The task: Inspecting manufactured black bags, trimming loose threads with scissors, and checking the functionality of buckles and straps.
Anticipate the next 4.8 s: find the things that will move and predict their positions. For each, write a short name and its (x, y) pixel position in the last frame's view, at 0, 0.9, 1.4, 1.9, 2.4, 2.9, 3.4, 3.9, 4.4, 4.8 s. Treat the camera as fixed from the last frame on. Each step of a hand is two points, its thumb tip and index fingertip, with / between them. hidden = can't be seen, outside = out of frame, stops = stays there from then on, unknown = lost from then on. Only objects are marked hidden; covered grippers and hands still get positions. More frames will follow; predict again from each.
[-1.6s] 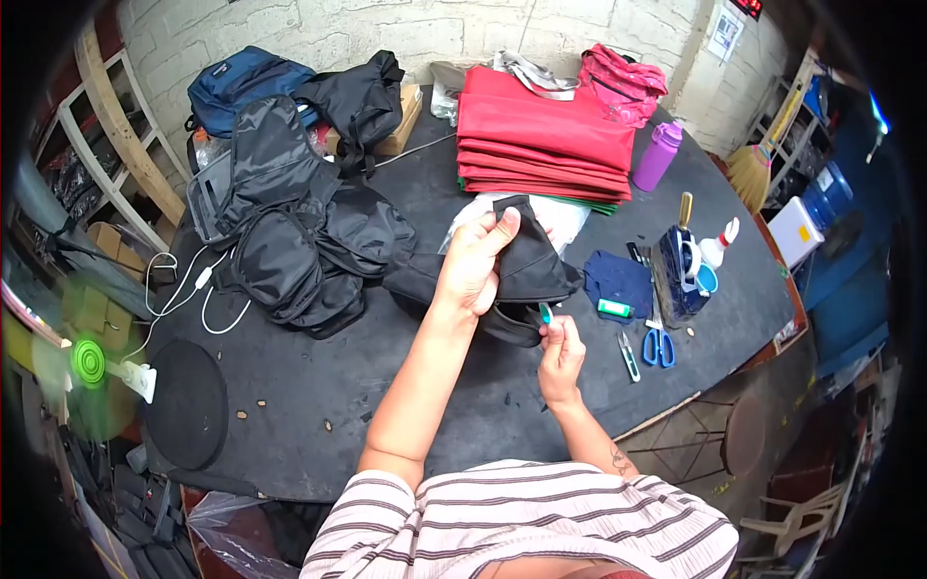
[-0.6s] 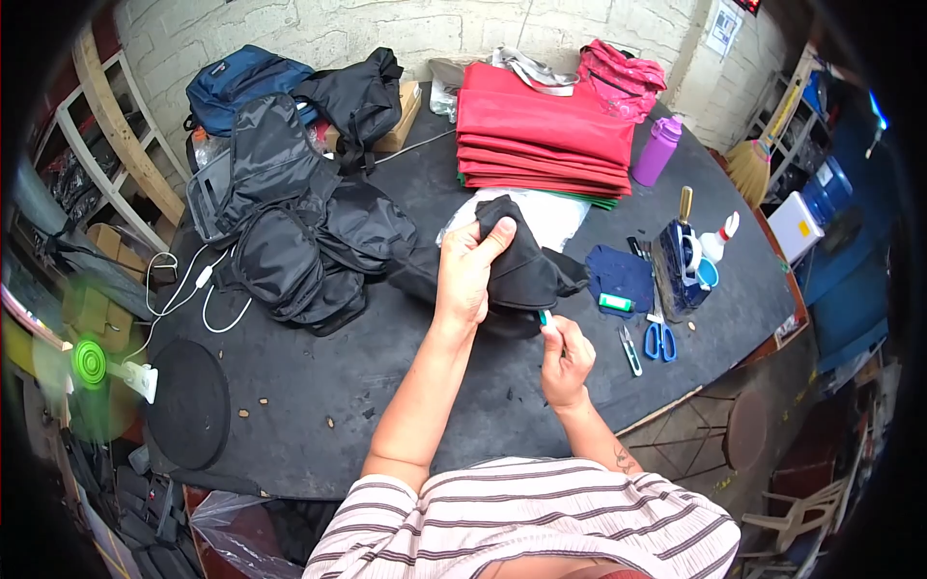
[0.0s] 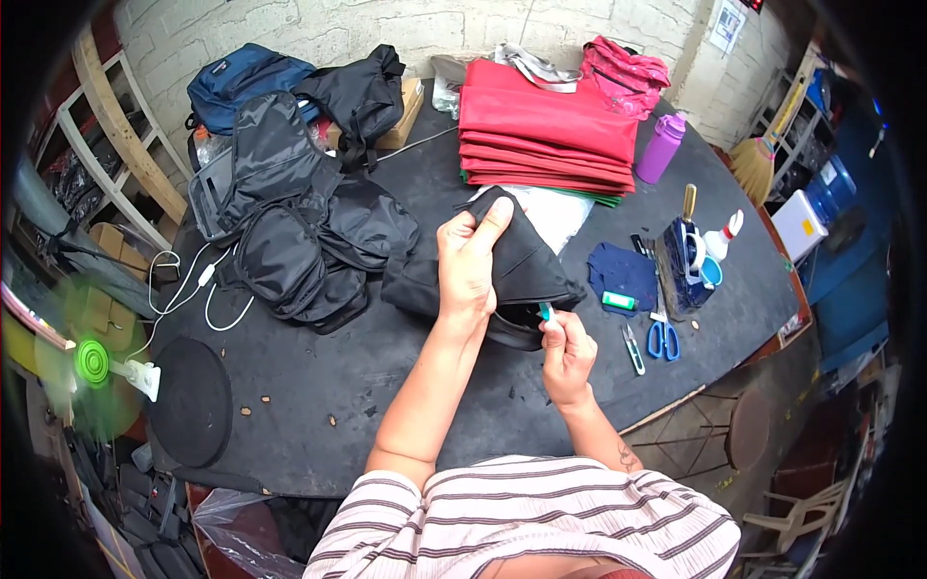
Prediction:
black Yamaha leg bag with straps: (507, 275) (499, 281) (490, 274) (531, 289) (516, 279) (515, 270) (515, 266) (508, 265) (515, 270) (506, 269)
left hand: (498, 201)/(517, 204) (487, 217)/(512, 210) (473, 199)/(499, 203) (563, 243)/(559, 246) (533, 217)/(533, 206) (531, 194)/(539, 205) (503, 185)/(527, 190) (503, 191)/(509, 198) (515, 200)/(529, 193) (490, 196)/(514, 188)
right hand: (546, 319)/(542, 326) (552, 302)/(547, 326) (539, 318)/(535, 324) (562, 326)/(552, 337) (547, 335)/(546, 348) (560, 296)/(551, 320) (556, 298)/(549, 317) (563, 314)/(549, 334) (560, 309)/(551, 323) (558, 319)/(545, 334)

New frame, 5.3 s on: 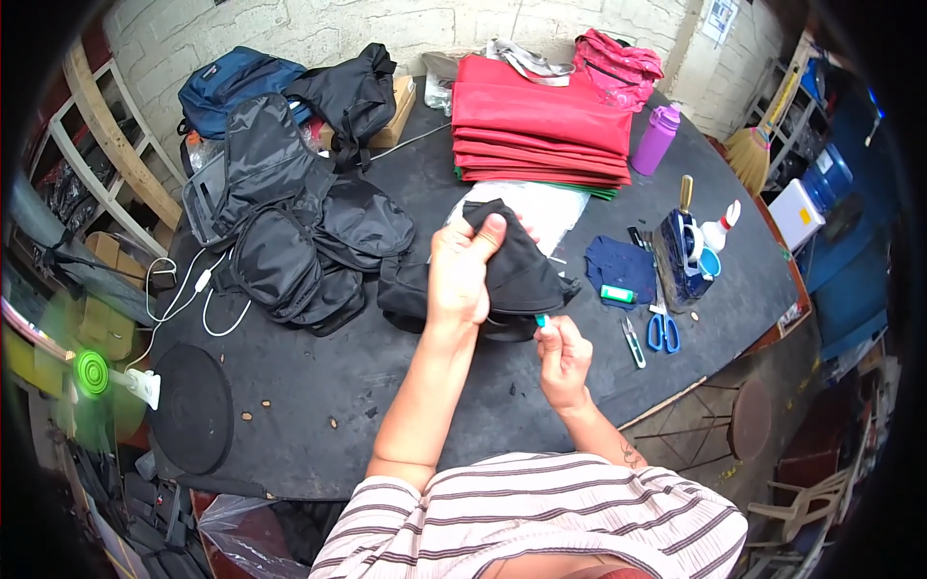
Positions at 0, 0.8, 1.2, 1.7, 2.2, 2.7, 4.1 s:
black Yamaha leg bag with straps: (504, 278) (513, 273) (523, 281) (524, 280) (536, 280) (518, 281) (509, 287)
white and teal toothbrush: (542, 321) (550, 315) (563, 314) (560, 304) (542, 314) (546, 315) hidden
left hand: (499, 216)/(516, 214) (506, 207)/(519, 205) (517, 208)/(526, 217) (513, 216)/(518, 243) (518, 219)/(518, 246) (501, 216)/(527, 215) (492, 232)/(516, 234)
right hand: (544, 325)/(539, 335) (552, 319)/(550, 324) (563, 316)/(556, 325) (569, 309)/(553, 328) (540, 316)/(531, 332) stops

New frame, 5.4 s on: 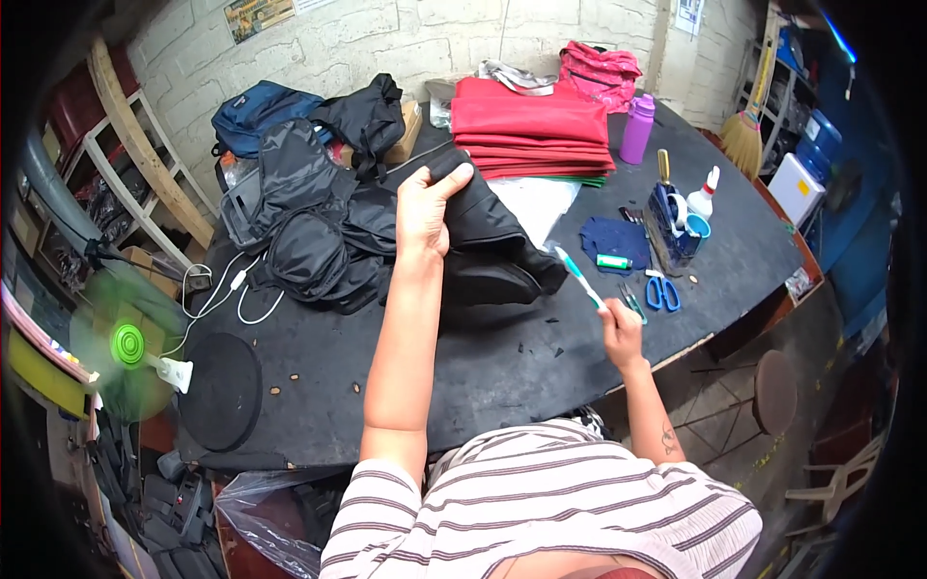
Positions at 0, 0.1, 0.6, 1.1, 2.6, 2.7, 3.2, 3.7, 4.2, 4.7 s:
black Yamaha leg bag with straps: (481, 246) (477, 253) (496, 249) (507, 236) (496, 241) (494, 242) (464, 246) (472, 269) (491, 268) (512, 264)
white and teal toothbrush: (581, 278) (603, 287) (613, 277) stops
left hand: (468, 167)/(461, 157) (481, 173)/(469, 166) (508, 197)/(499, 179) (476, 173)/(512, 178) (458, 175)/(487, 171) (462, 176)/(489, 171) (368, 192)/(390, 174) (357, 232)/(379, 217) (371, 244)/(395, 230) (448, 188)/(472, 176)
right hand: (603, 307)/(603, 313) (618, 308)/(623, 306) (505, 292)/(514, 257) (567, 273)/(528, 233) (521, 245)/(508, 236) (525, 246)/(515, 239) (592, 268)/(556, 313) (578, 194)/(579, 165) (572, 184)/(571, 169) (576, 180)/(589, 182)

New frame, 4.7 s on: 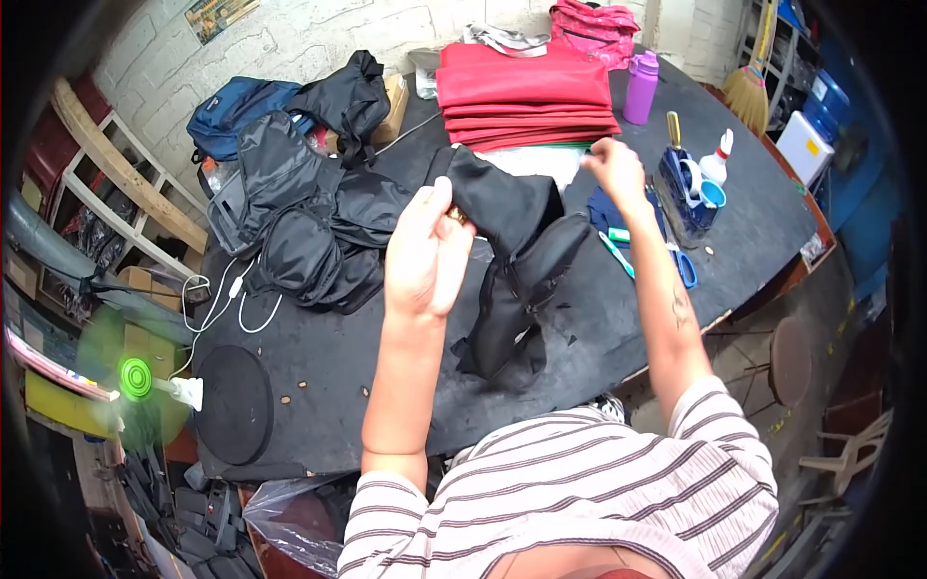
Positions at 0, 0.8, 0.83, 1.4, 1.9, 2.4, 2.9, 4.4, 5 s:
black Yamaha leg bag with straps: (514, 268) (517, 279) (519, 280) (500, 283) (495, 285) (526, 272) (518, 262) (488, 239) (496, 282)
left hand: (435, 187)/(461, 169) (511, 205)/(479, 177) (511, 212)/(481, 178) (428, 222)/(412, 212) (506, 217)/(498, 214) (423, 203)/(434, 207) (388, 204)/(418, 194) (404, 150)/(405, 161) (400, 135)/(431, 136)
right hand: (580, 155)/(594, 155) (537, 198)/(542, 202) (537, 195)/(542, 200) (571, 242)/(563, 240) (521, 247)/(517, 239) (539, 277)/(529, 212) (614, 186)/(570, 187) (565, 139)/(548, 142) (600, 181)/(613, 149)

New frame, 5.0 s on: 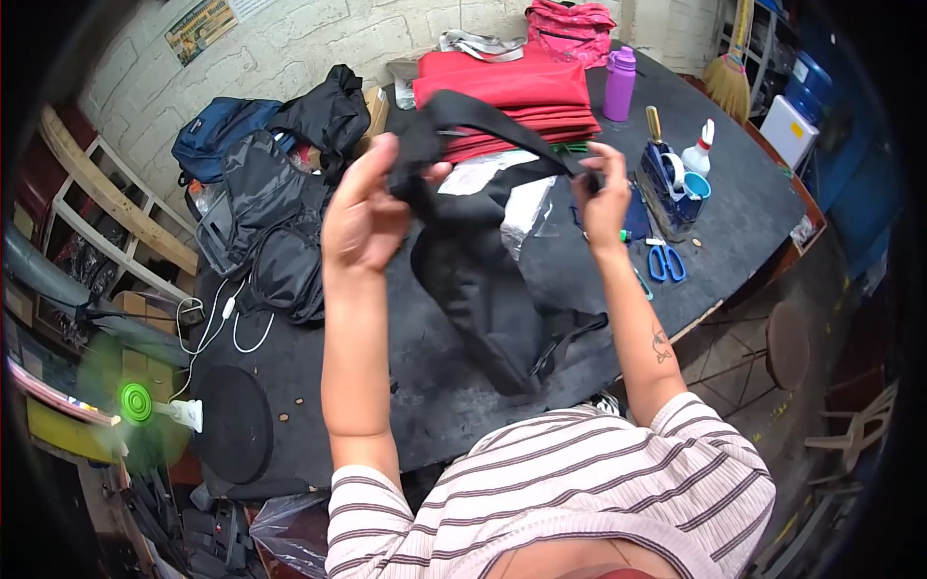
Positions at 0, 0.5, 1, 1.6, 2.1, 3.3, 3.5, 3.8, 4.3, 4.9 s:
black Yamaha leg bag with straps: (481, 289) (504, 328) (515, 337) (519, 325) (524, 311) (531, 322) (536, 326) (531, 314) (518, 301) (483, 319)
left hand: (373, 149)/(404, 148) (427, 258)/(430, 262) (443, 254)/(445, 260) (474, 253)/(471, 264) (462, 251)/(455, 258) (479, 278)/(465, 248) (482, 275)/(471, 244) (429, 247)/(443, 244) (414, 269)/(418, 221) (360, 273)/(347, 264)
right hand: (583, 179)/(594, 146) (527, 256)/(524, 199) (455, 284)/(448, 247) (516, 242)/(515, 226) (513, 246)/(512, 225) (478, 305)/(451, 219) (474, 312)/(441, 229) (529, 269)/(497, 209) (576, 187)/(562, 155) (559, 208)/(584, 178)

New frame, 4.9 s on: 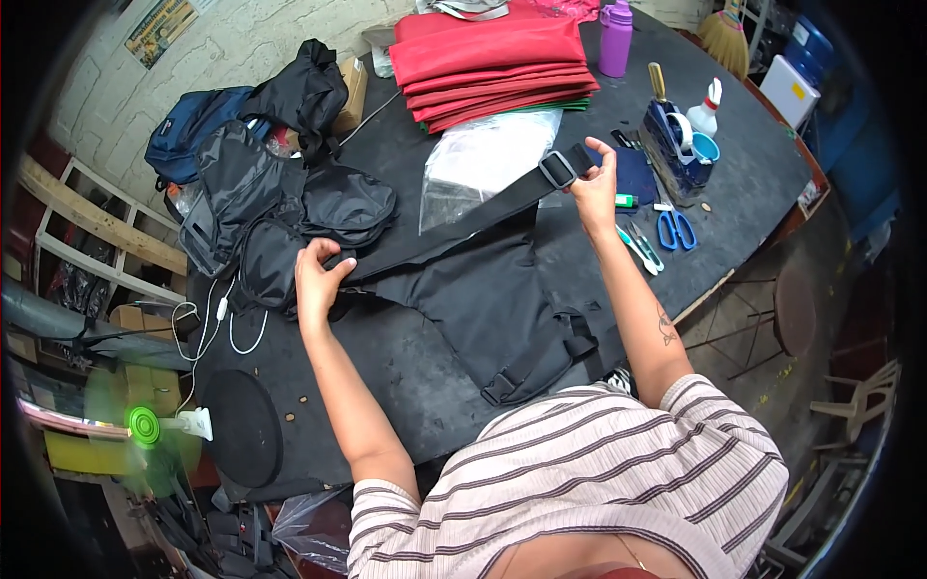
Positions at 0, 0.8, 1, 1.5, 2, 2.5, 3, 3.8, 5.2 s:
black Yamaha leg bag with straps: (485, 301) (509, 312) (516, 313) (512, 310) (512, 310) (513, 312) (512, 312) (507, 312) (516, 311)
green lighter: (624, 201) (624, 201) (612, 198) (598, 169) (527, 180) (525, 193) (523, 194) (521, 189) (554, 170)
left hand: (349, 262)/(335, 253) (524, 137)/(521, 158) (536, 142)/(524, 166) (514, 138)/(513, 150) (488, 149)/(490, 160) (494, 156)/(490, 165) (492, 158)/(488, 167) (472, 143)/(477, 159) (499, 147)/(501, 151)
right hand: (560, 175)/(586, 142) (625, 188)/(635, 187) (616, 192)/(640, 195) (594, 153)/(588, 151) (512, 179)/(515, 174) (512, 192)/(521, 185) (512, 193)/(524, 187) (504, 192)/(517, 183) (544, 143)/(535, 151)

